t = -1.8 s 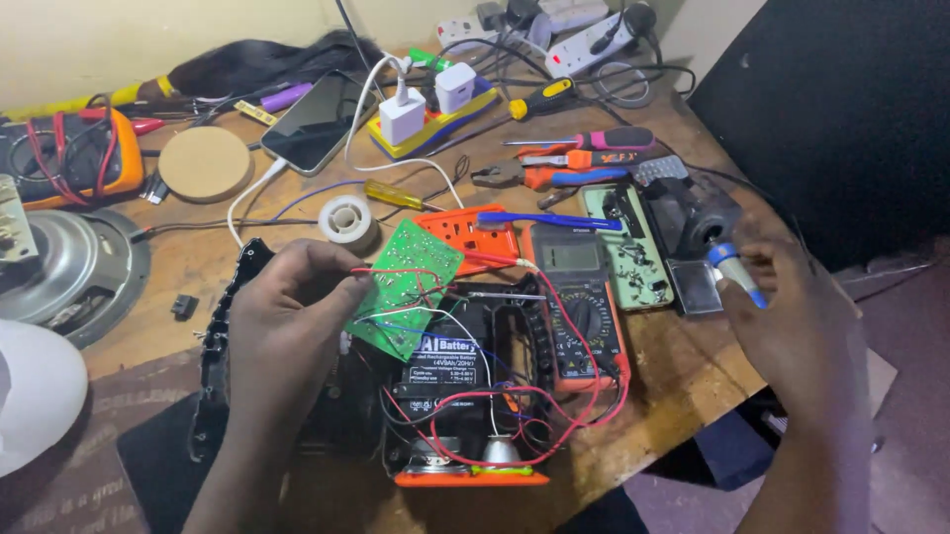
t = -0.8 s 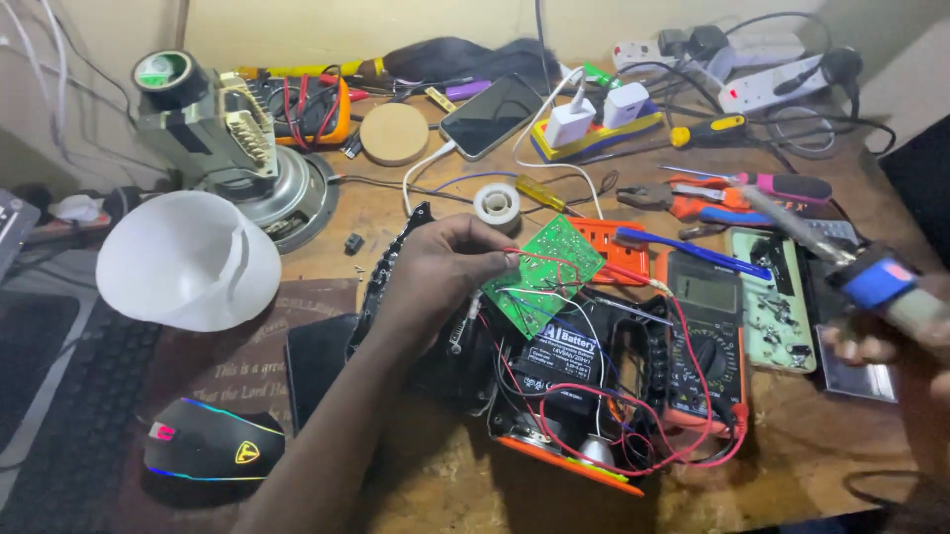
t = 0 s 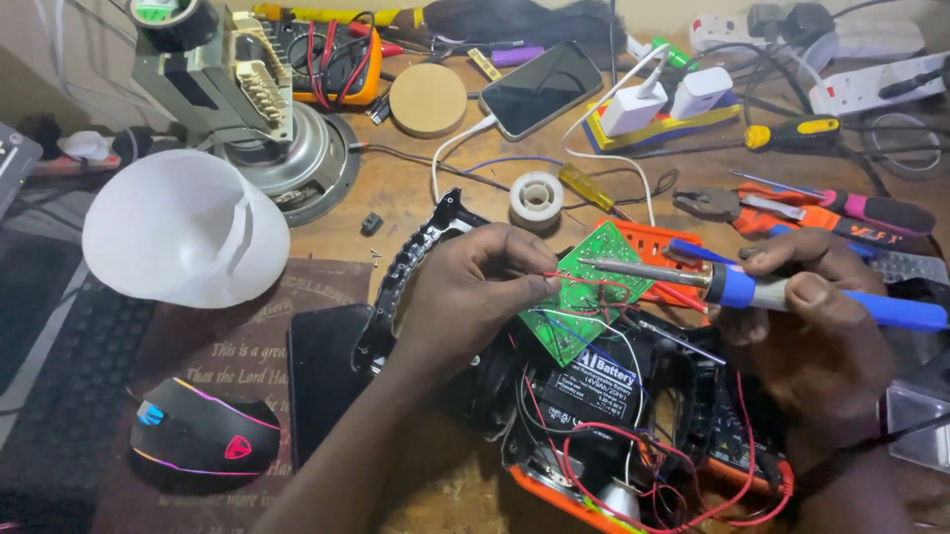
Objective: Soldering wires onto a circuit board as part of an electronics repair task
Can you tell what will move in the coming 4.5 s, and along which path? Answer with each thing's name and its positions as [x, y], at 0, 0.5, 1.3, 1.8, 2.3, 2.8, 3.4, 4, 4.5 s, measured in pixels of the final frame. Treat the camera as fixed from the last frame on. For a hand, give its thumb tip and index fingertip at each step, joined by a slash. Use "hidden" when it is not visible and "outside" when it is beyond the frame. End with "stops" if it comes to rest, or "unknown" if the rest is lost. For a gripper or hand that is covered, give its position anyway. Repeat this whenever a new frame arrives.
blue-handled soldering iron: [754, 291] [732, 298] [731, 301] [726, 299] [725, 298] stops
right hand: [803, 286]/[753, 269] [776, 305]/[734, 279] [779, 314]/[739, 284] [772, 306]/[733, 280] [765, 311]/[732, 297] [765, 328]/[731, 323] [767, 331]/[736, 325] [767, 331]/[734, 322] [766, 340]/[735, 338]

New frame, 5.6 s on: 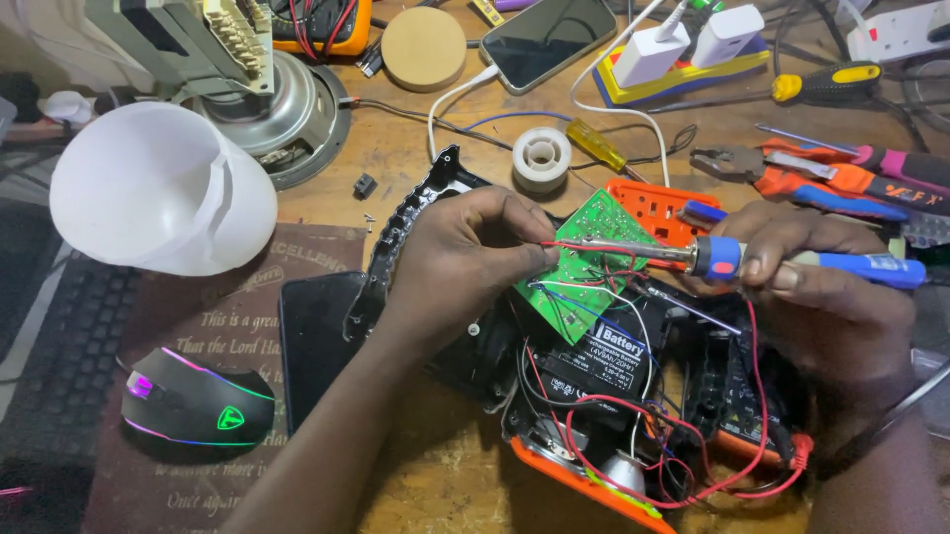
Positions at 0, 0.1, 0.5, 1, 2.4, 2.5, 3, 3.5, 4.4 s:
blue-handled soldering iron: [739, 260] [740, 261] [751, 259] [766, 249] [741, 275] [743, 275] [742, 278] [765, 258] outside
short red wire: [591, 248] [592, 247] [597, 247] [600, 242] [598, 247] [599, 247] [601, 247] [606, 232] [609, 232]
right hand: [783, 286]/[754, 280] [788, 281]/[755, 280] [806, 278]/[763, 275] [819, 270]/[779, 264] [783, 313]/[749, 311] [787, 317]/[749, 315] [777, 318]/[750, 323] [813, 291]/[773, 286] outside

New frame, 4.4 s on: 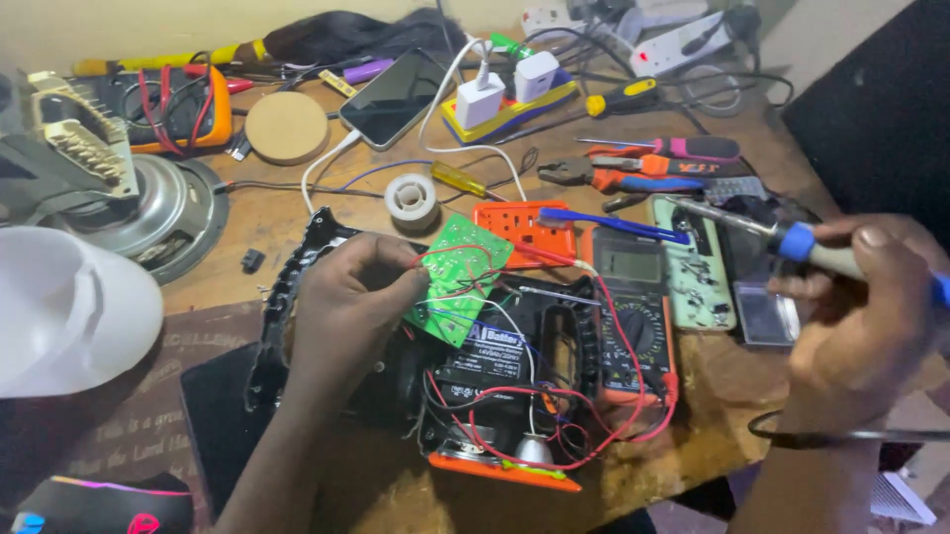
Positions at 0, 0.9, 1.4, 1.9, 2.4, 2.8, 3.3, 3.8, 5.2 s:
blue-handled soldering iron: [816, 249] [815, 306] [807, 311] stops
green and yellow circuit board: [457, 279] [457, 282] [468, 272] [476, 257] [490, 242] [487, 241] [483, 242] [474, 245] [479, 258]
short red wire: [463, 248] [465, 245] [486, 247] [501, 237] [502, 257] hidden hidden hidden hidden
left hand: [424, 276]/[415, 273] [424, 276]/[420, 272] [424, 306]/[423, 248] [426, 277]/[430, 243] [437, 274]/[459, 249] [443, 292]/[452, 248] [429, 279]/[431, 225] [431, 297]/[423, 213] [439, 293]/[431, 216]
right hand: [864, 240]/[831, 246] [814, 322]/[824, 278] [706, 302]/[666, 274] [517, 225]/[508, 204] [547, 229]/[531, 201] [538, 181]/[503, 194] [542, 221]/[511, 205] [534, 254]/[511, 202] [501, 246]/[483, 215]

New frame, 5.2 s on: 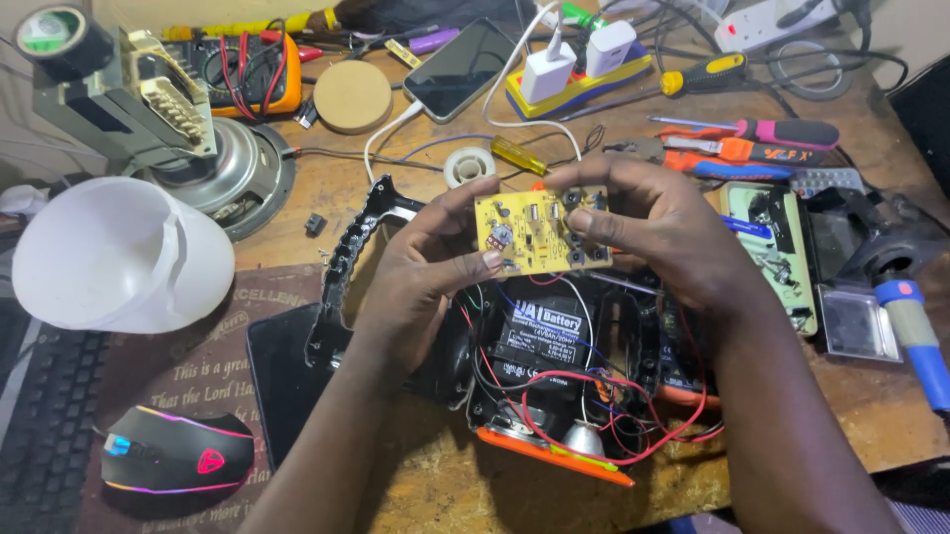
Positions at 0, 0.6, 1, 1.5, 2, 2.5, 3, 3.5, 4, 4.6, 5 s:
green and yellow circuit board: [543, 231] [541, 231] [541, 229] [543, 231] [541, 230] [532, 214] [534, 217] [542, 233] [538, 221] [538, 229] [546, 218]
short red wire: hidden hidden hidden hidden hidden hidden hidden [554, 231] [538, 201] [560, 182] [571, 172]
left hand: [500, 264]/[496, 185] [506, 251]/[508, 219] [507, 256]/[505, 211] [501, 264]/[508, 223] [488, 263]/[505, 219] [488, 268]/[484, 179] [495, 244]/[508, 214] [484, 215]/[498, 279] [481, 213]/[471, 289] [483, 216]/[473, 292] [488, 222]/[496, 263]
right hand: [569, 220]/[550, 187] [577, 195]/[549, 169] [565, 215]/[546, 182] [569, 215]/[547, 186] [579, 193]/[553, 178] [574, 213]/[547, 160] [580, 192]/[551, 185] [590, 173]/[566, 224] [560, 219]/[547, 143] [569, 200]/[545, 171] [570, 192]/[554, 174]

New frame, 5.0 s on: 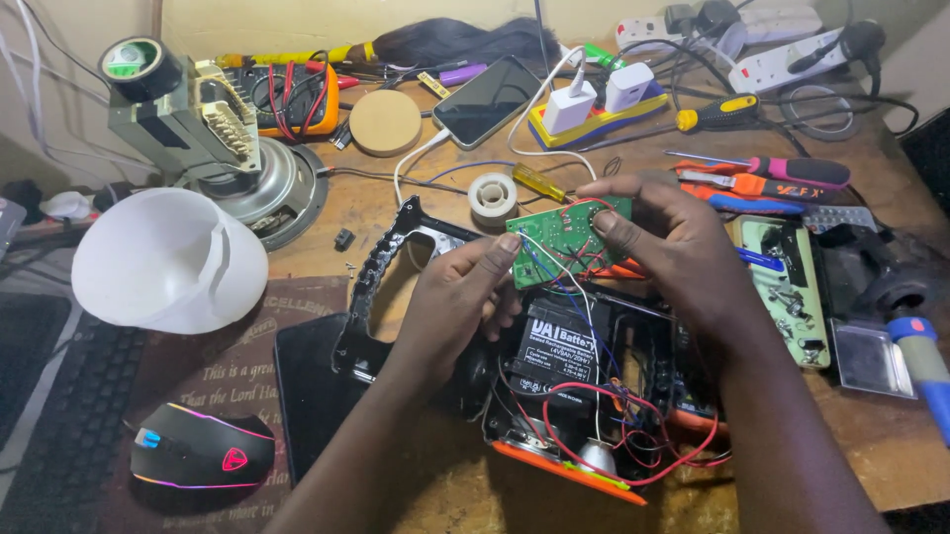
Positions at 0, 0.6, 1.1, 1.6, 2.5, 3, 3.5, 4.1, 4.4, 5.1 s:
blue-handled soldering iron: [919, 353] [919, 353] [919, 353] outside outside [818, 293] [665, 248] [646, 264] [644, 262] [653, 255]
green and yellow circuit board: [568, 242] [575, 241] [569, 249] [552, 247] [551, 246] [542, 244] [545, 241] [540, 234] stops
short red wire: [594, 200] [595, 201] [592, 214] [582, 216] [575, 213] [561, 210] [562, 204] [556, 198] stops
left hand: [514, 243]/[519, 282] [514, 255]/[520, 245] [529, 259]/[541, 244] [518, 259]/[534, 240] [518, 260]/[533, 241] [503, 251]/[525, 239] [506, 245]/[529, 231] [507, 247]/[524, 223] stops
right hand: [592, 218]/[577, 201] [596, 218]/[585, 208] [594, 227]/[579, 217] [906, 286]/[866, 257] outside [938, 330]/[905, 326] [732, 254]/[717, 248] [699, 300]/[680, 298] [694, 299]/[672, 299] [712, 287]/[693, 290]

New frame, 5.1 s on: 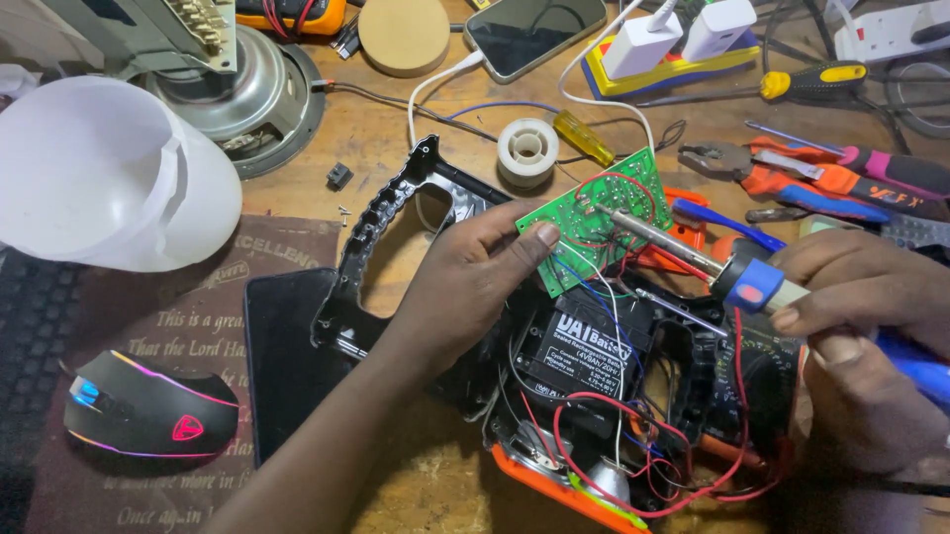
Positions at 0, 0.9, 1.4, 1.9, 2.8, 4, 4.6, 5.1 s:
blue-handled soldering iron: [775, 294] [770, 300] [762, 313] [777, 302] [759, 307] [759, 307] [751, 306] [752, 263]
short red wire: [626, 178] [625, 178] [625, 178] [629, 178] [624, 176] [623, 176] [621, 176] [607, 173]
right hand: [824, 336]/[789, 329] [816, 351]/[780, 338] [804, 375]/[762, 360] [825, 353]/[781, 341] [792, 370]/[751, 354] [800, 365]/[756, 352] [794, 360]/[755, 352] [827, 290]/[802, 258]

